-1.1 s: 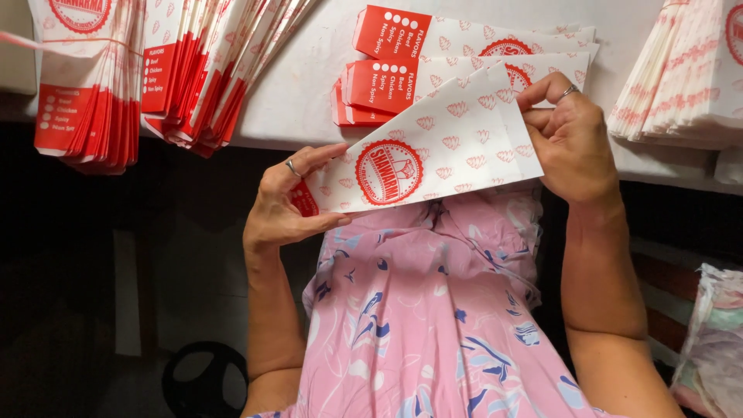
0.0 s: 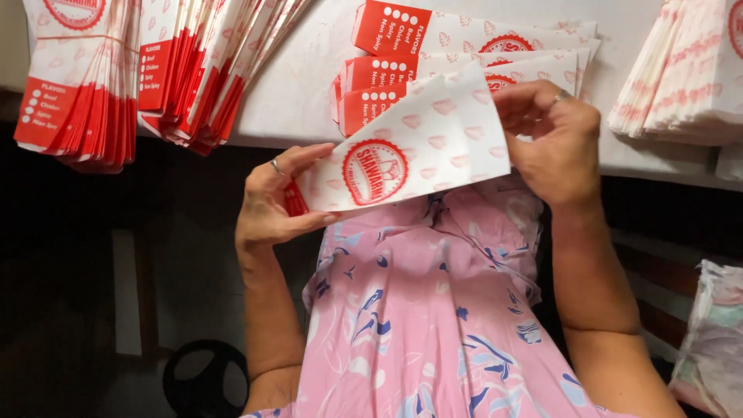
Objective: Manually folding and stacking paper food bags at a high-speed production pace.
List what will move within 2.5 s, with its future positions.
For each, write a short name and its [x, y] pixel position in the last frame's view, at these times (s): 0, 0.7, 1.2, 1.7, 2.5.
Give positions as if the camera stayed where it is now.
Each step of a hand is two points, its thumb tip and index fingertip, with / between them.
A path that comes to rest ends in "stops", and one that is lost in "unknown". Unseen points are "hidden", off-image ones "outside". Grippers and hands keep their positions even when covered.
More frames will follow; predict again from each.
bunch of red and white paper bags: [395, 157] [219, 148] [394, 164] [402, 172] [328, 128]
red and white shawarma paper bag: [412, 149] [487, 82] [471, 87] [471, 87] hidden
red and white shawarma paper bag: hidden hidden hidden [431, 163] [482, 91]
left hand: [337, 220]/[330, 150] [206, 228]/[162, 166] [339, 222]/[336, 150] [362, 232]/[358, 149] [277, 214]/[250, 133]
right hand: [481, 124]/[494, 103] [596, 63]/[602, 57] [496, 135]/[510, 97] [496, 127]/[500, 99] [590, 67]/[593, 54]

